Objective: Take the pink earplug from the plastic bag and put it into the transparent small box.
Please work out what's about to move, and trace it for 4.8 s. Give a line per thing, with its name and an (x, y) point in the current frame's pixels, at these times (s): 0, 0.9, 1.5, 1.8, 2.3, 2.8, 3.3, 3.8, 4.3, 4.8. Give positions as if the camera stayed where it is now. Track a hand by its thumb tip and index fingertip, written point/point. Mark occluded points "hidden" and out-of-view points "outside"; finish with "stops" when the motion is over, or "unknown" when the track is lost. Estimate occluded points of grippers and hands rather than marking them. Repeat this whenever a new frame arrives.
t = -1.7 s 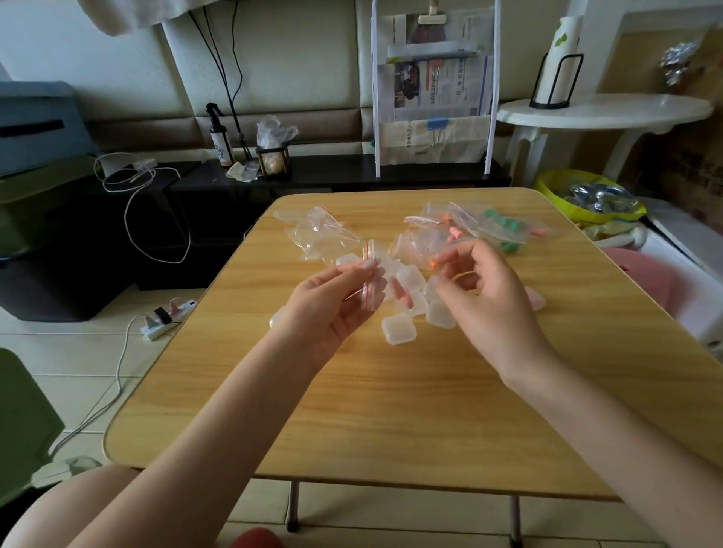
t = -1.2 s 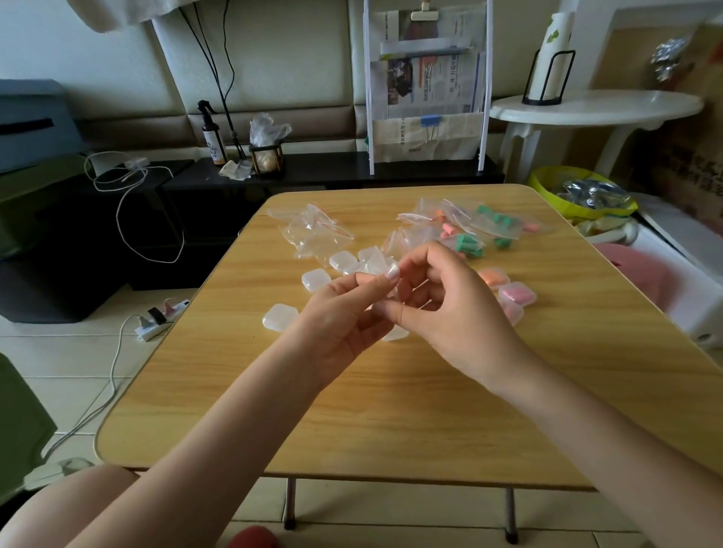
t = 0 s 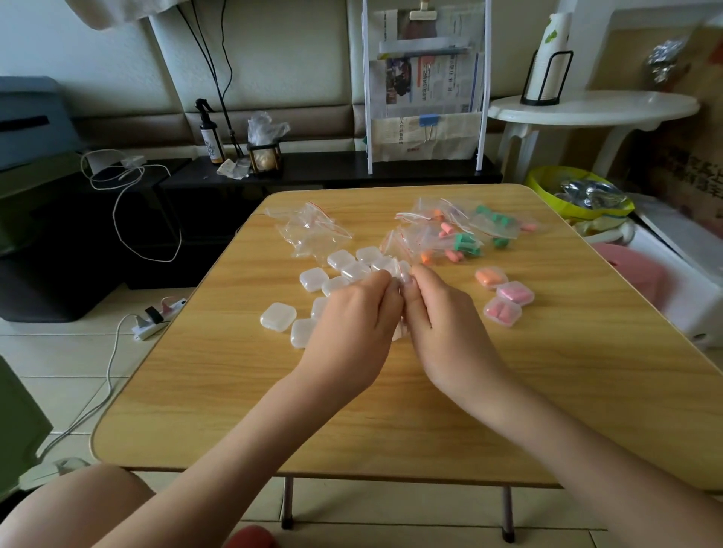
clear plastic zip bag: (398, 277) (401, 277) (403, 282) (411, 276) (408, 276) (418, 268) (400, 277) (407, 283) (394, 279) (399, 283)
pair of pink earplugs: hidden hidden (381, 277) (380, 274) (382, 272) (395, 272) (374, 260) (383, 281) (390, 283) (394, 279)
left hand: (396, 280)/(386, 317) (403, 284)/(385, 315) (372, 254)/(369, 275) (375, 272)/(368, 265) (366, 269)/(361, 259) (388, 272)/(392, 272) (377, 272)/(363, 275) (373, 262)/(363, 268) (359, 263)/(336, 268) (383, 288)/(383, 285)
right hand: (402, 273)/(409, 311) (402, 299)/(393, 320) (379, 296)/(379, 248) (387, 283)/(379, 233) (388, 282)/(374, 275) (393, 270)/(393, 273) (385, 293)/(364, 248) (375, 293)/(371, 275) (380, 286)/(377, 284) (384, 286)/(381, 280)

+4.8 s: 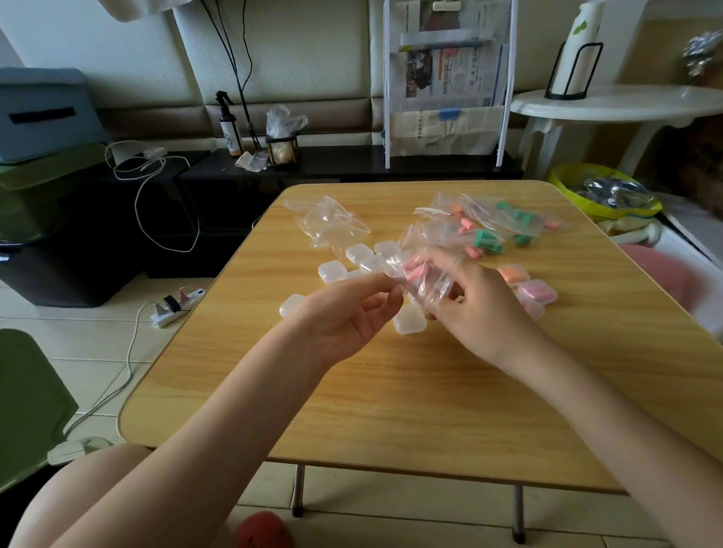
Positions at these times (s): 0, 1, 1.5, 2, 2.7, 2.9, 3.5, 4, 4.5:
clear plastic zip bag: (420, 278) (411, 264) (395, 274) (421, 243) (395, 210) (362, 210) (390, 205) (423, 210) (423, 210)
small transparent box: (410, 320) (410, 320) (410, 320) (410, 320) (410, 320) (410, 320) (410, 317) (417, 299) (432, 301)
left hand: (404, 282)/(405, 279) (396, 263)/(387, 253) (365, 265)/(338, 267) (387, 257)/(386, 228) (378, 264)/(369, 243) (409, 317)/(405, 283) (417, 322)/(428, 294) (423, 319)/(420, 280) (445, 322)/(434, 281)
right hand: (405, 280)/(403, 274) (424, 265)/(411, 262) (429, 278)/(423, 260) (455, 240)/(430, 273) (422, 198)/(415, 220) (378, 196)/(383, 219) (410, 188)/(398, 210) (444, 267)/(441, 276) (422, 279)/(421, 289)

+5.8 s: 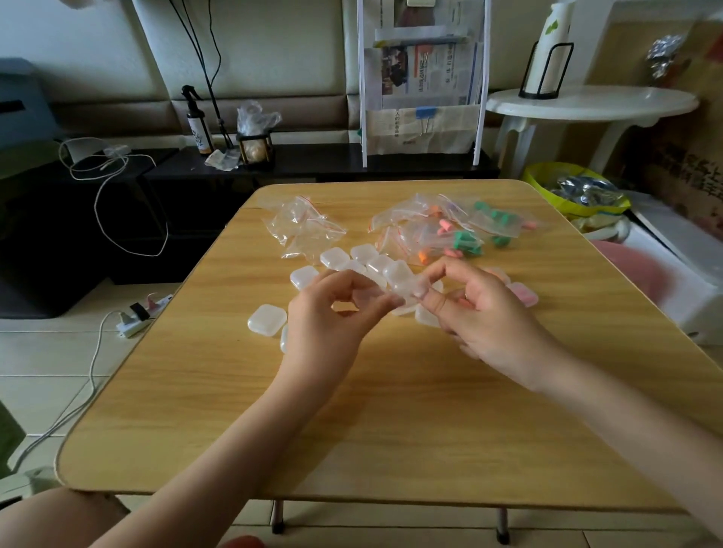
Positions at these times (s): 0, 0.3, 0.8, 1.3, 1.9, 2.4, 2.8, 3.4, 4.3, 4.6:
pair of pink earplugs: hidden hidden hidden (451, 294) (445, 304) (414, 315) (417, 318) (412, 314) (415, 317) (418, 322)
small transparent box: (404, 296) (392, 298) (374, 315) (382, 307) (393, 302) (389, 300) (396, 303) (399, 306) (403, 311) (400, 313)
left hand: (402, 298)/(385, 297) (369, 279)/(386, 278) (373, 284)/(400, 280) (395, 323)/(399, 284) (422, 330)/(409, 293) (409, 320)/(411, 291) (417, 320)/(409, 292) (419, 325)/(414, 293) (416, 334)/(423, 301) (424, 336)/(424, 301)
right hand: (412, 288)/(416, 296) (408, 309)/(414, 308) (407, 301)/(385, 312) (417, 292)/(416, 293) (400, 313)/(407, 312) (410, 307)/(400, 307) (440, 271)/(405, 273) (405, 311)/(405, 302) (430, 298)/(392, 285) (421, 316)/(404, 307)

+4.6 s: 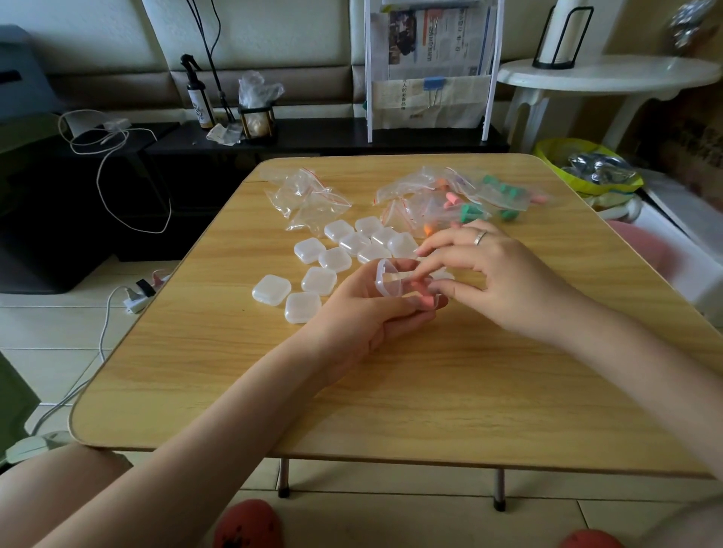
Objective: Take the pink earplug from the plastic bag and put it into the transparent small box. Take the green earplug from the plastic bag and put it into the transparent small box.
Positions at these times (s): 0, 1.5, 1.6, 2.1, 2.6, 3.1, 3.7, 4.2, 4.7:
pair of pink earplugs: (423, 292) (403, 283) (400, 284) (447, 231) (524, 239) hidden hidden hidden (531, 255)
small transparent box: (404, 282) (402, 280) (400, 281) (447, 230) (524, 238) (526, 247) hidden hidden (531, 254)
clear plastic zip bag: (445, 209) (445, 209) (445, 209) (445, 209) (445, 209) (445, 209) (445, 209) (440, 206) (455, 187)
small transparent box: (439, 285) (439, 285) (439, 285) (439, 285) (439, 285) (439, 285) (443, 285) (427, 310) (434, 326)
left hand: (428, 305)/(429, 271) (418, 285)/(415, 251) (414, 284)/(409, 255) (413, 258)/(412, 267) (415, 304)/(415, 269) (424, 310)/(429, 270) (435, 316)/(440, 279) (426, 318)/(425, 298) (449, 339)/(435, 312)
right hand: (425, 286)/(409, 277) (452, 237)/(434, 231) (447, 243)/(431, 234) (438, 247)/(430, 222) (513, 238)/(501, 227) (513, 244)/(506, 240) (489, 219)/(476, 197) (452, 218)/(446, 218) (465, 175)/(471, 189)

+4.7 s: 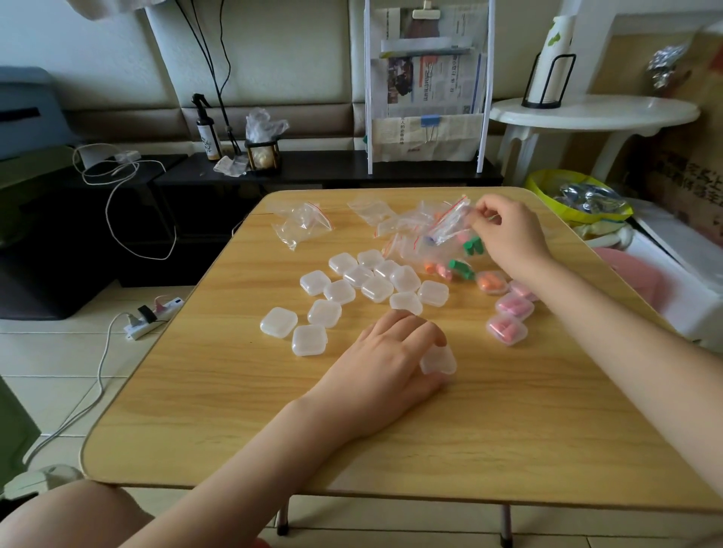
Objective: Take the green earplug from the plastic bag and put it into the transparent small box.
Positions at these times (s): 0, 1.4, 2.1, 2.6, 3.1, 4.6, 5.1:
clear plastic zip bag: (454, 226) (451, 258) (424, 323) (416, 320) (409, 313) (432, 300) (431, 294)
pair of green earplugs: (473, 246) hidden hidden hidden hidden (409, 292) (408, 294)
left hand: (452, 372)/(438, 344) (428, 295)/(397, 286) (411, 296)/(411, 321) (404, 290)/(394, 334) (391, 284)/(377, 320) (407, 298)/(390, 284) (392, 294)/(365, 280)
right hand: (462, 212)/(469, 225) (448, 279)/(457, 280) (411, 295)/(424, 325) (411, 295)/(425, 326) (415, 293)/(427, 294) (403, 310)/(395, 263) (426, 296)/(411, 287)

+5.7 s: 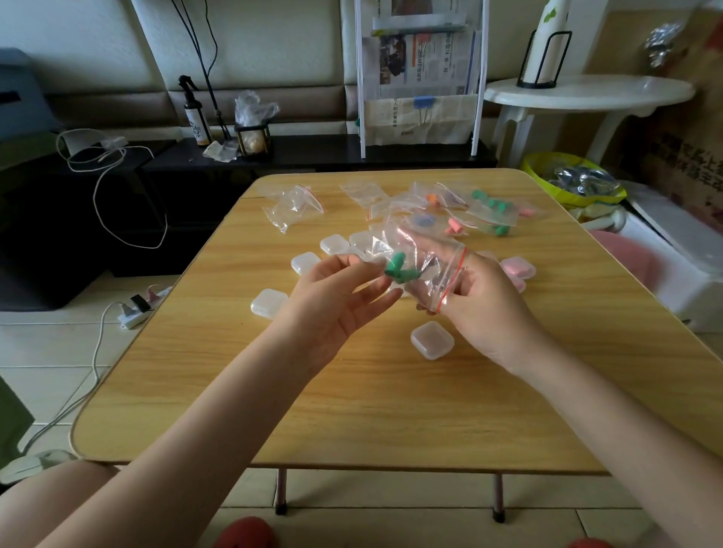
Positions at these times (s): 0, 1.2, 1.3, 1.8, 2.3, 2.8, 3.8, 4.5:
clear plastic zip bag: (423, 263) (364, 247) (367, 246) (373, 241) (323, 167) (313, 201) stops
pair of green earplugs: (400, 269) (433, 245) (454, 239) (465, 262) (468, 267) (471, 261) hidden hidden
small transparent box: (433, 340) (433, 340) (433, 340) (433, 340) (433, 340) (433, 340) (406, 307) (405, 299)
left hand: (386, 263)/(369, 263) (321, 260)/(324, 258) (321, 260)/(331, 255) (365, 249)/(361, 219) (316, 186)/(307, 169) (327, 208)/(317, 193) (421, 327)/(414, 261) (416, 315)/(407, 274)
right hand: (397, 281)/(398, 223) (440, 246)/(439, 240) (464, 237)/(465, 236) (469, 265)/(479, 256) (474, 269)/(479, 259) (472, 262)/(473, 250) (411, 271)/(427, 320) (408, 276)/(400, 302)

